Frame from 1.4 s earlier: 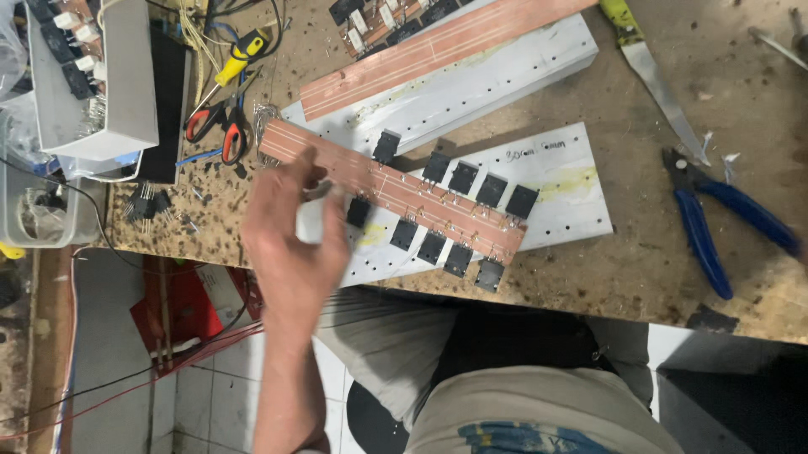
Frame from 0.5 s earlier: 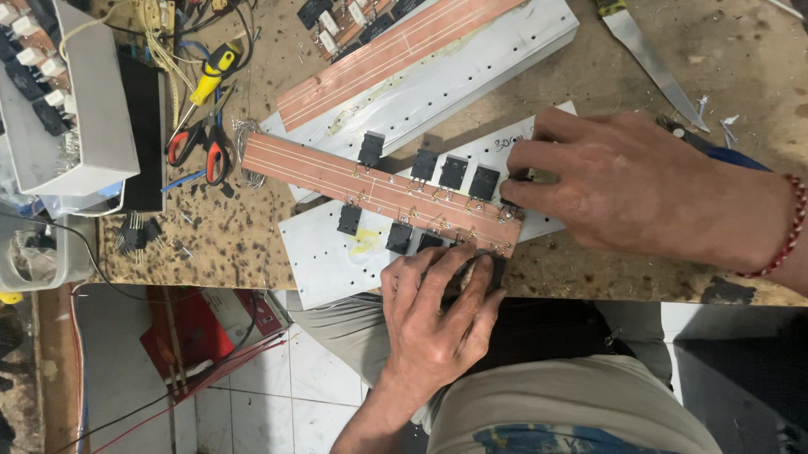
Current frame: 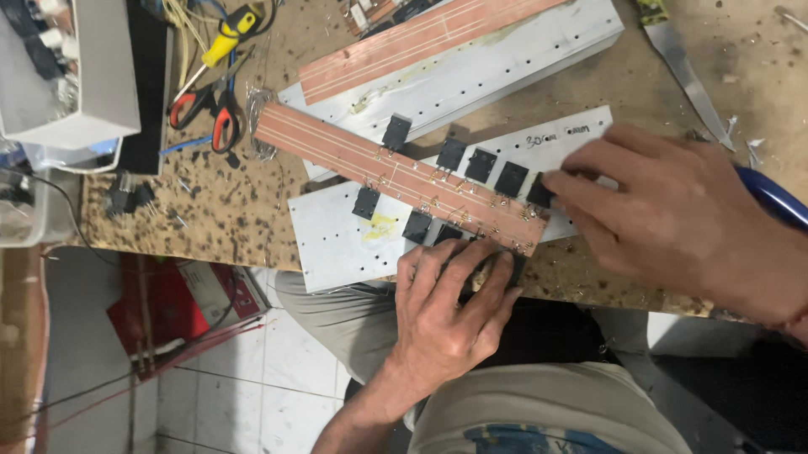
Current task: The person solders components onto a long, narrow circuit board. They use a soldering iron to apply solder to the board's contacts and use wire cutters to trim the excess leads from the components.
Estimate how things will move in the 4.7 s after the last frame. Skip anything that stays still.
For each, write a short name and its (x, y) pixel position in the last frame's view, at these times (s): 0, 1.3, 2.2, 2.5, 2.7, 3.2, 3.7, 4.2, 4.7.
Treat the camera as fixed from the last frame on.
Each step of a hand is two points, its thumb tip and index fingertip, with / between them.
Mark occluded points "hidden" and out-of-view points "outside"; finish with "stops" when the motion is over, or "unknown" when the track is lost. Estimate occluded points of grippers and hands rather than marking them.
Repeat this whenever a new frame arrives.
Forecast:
long copper circuit board with black transistors: (400, 178) (410, 180) (454, 207) (447, 208) (443, 215) (442, 220) (443, 222) (441, 220) (427, 211)
left hand: (515, 286)/(506, 260) (311, 173)/(341, 122) (371, 243)/(356, 200) (390, 227)/(389, 197) (418, 225)/(413, 201) (416, 226)/(403, 196) (411, 223)/(397, 194) (408, 223)/(398, 194) (414, 224)/(404, 189)
right hand: (568, 201)/(551, 186) (527, 292)/(551, 252) (612, 213)/(618, 188) (554, 205)/(559, 191) (505, 180)/(510, 179) (501, 176)/(503, 183) (508, 180)/(510, 184) (510, 179)/(510, 180) (573, 175)/(577, 172)

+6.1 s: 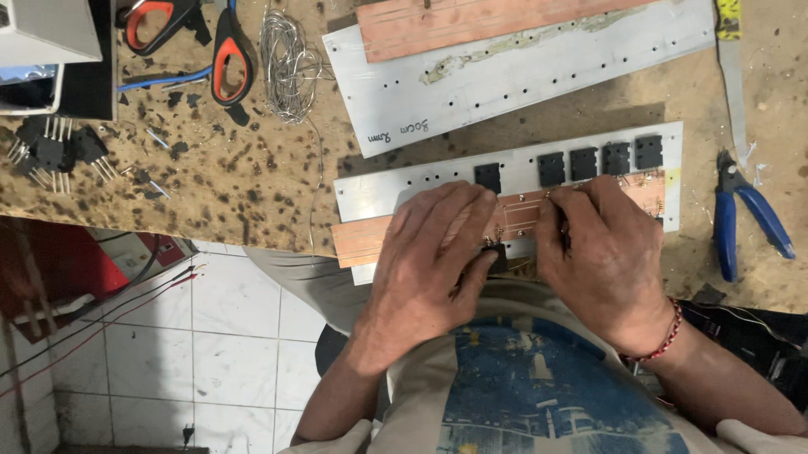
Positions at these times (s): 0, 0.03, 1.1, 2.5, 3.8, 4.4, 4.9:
long copper circuit board with black transistors: (500, 217) (501, 217) (491, 224) (500, 228) (514, 225) stops
left hand: (493, 246)/(489, 201) (491, 246)/(486, 199) (424, 233)/(452, 195) (424, 239)/(460, 195) (427, 238)/(470, 191) (432, 237)/(474, 189) (434, 234)/(475, 189)
right hand: (551, 198)/(555, 202) (552, 198)/(555, 202) (483, 207)/(494, 231) (551, 243)/(543, 235) (657, 202)/(645, 197) (568, 221)/(567, 222) (578, 223)/(568, 227)

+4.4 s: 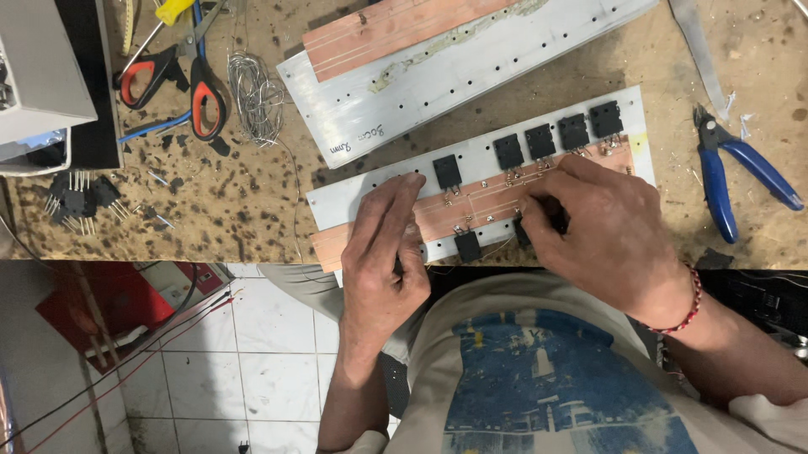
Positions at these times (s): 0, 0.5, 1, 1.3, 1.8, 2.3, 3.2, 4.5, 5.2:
long copper circuit board with black transistors: (470, 207) (469, 208) (478, 206) (481, 204) (507, 198) (522, 197) (526, 194) (528, 189) (501, 204)
blue-handled wire cutters: (731, 161) (731, 161) (731, 161) (731, 161) (731, 161) (731, 161) (731, 161) hidden (605, 211)
left hand: (390, 233)/(416, 183) (390, 230)/(417, 182) (439, 233)/(443, 200) (536, 268)/(525, 242) (522, 213)/(535, 177) (539, 208)/(546, 170) (541, 204)/(538, 170) (526, 220)/(524, 189) (517, 225)/(519, 180)
right hand: (527, 201)/(531, 203) (538, 202)/(533, 208) (567, 202)/(556, 195) (571, 184)/(559, 173) (575, 219)/(580, 221) (564, 239)/(563, 235) (567, 230)/(567, 229) unknown

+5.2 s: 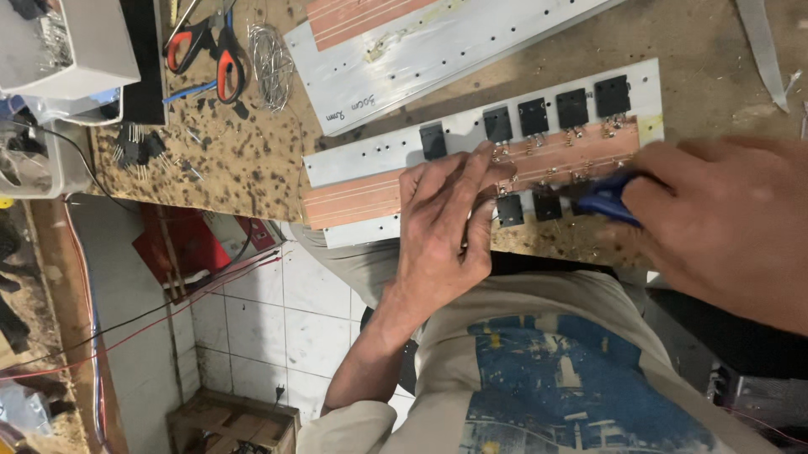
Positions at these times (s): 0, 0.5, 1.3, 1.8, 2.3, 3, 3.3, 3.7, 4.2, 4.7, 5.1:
long copper circuit board with black transistors: (471, 173) (476, 180) (474, 182) (476, 179) (486, 180) (506, 172) (504, 172) (487, 170) (454, 169) (448, 168) (440, 166)
blue-handled wire cutters: (621, 199) (597, 193) (588, 191) (589, 193) (592, 195) (607, 189) (640, 199) (649, 187) (772, 142) (785, 141) (785, 141)
left hand: (490, 198)/(487, 148) (526, 226)/(492, 154) (526, 222)/(490, 152) (527, 224)/(489, 151) (531, 227)/(486, 146) (537, 224)/(495, 161) (534, 220)/(493, 159) (535, 229)/(467, 158) (510, 232)/(480, 162) (506, 217)/(479, 157) (501, 211)/(474, 156)
right hand: (628, 242)/(636, 197) (636, 196)/(662, 198) (623, 180)/(654, 198) (616, 174)/(658, 208) (612, 185)/(655, 200) (648, 189)/(677, 182) (653, 223)/(703, 199) (663, 223)/(681, 189) (705, 161)/outside (511, 158)/(522, 152) (511, 161)/(515, 155)

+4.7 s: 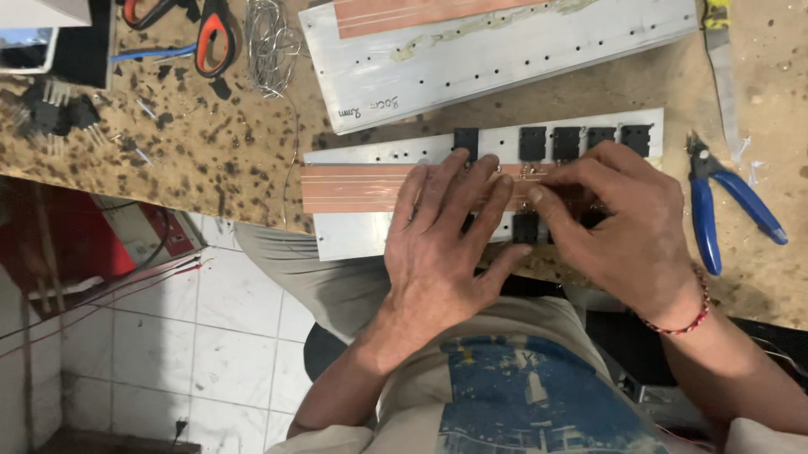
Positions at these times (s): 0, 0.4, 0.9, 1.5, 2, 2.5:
long copper circuit board with black transistors: (482, 188) (472, 185) (471, 186) (493, 188) (501, 185) (508, 183)
left hand: (530, 242)/(509, 180) (527, 236)/(506, 178) (527, 237)/(505, 179) (542, 237)/(519, 179) (566, 253)/(564, 219) (484, 225)/(481, 183)
right hand: (537, 185)/(546, 180) (532, 187)/(536, 182) (533, 189)/(533, 179) (623, 186)/(617, 173) (585, 183)/(602, 177) (628, 183)/(632, 167)

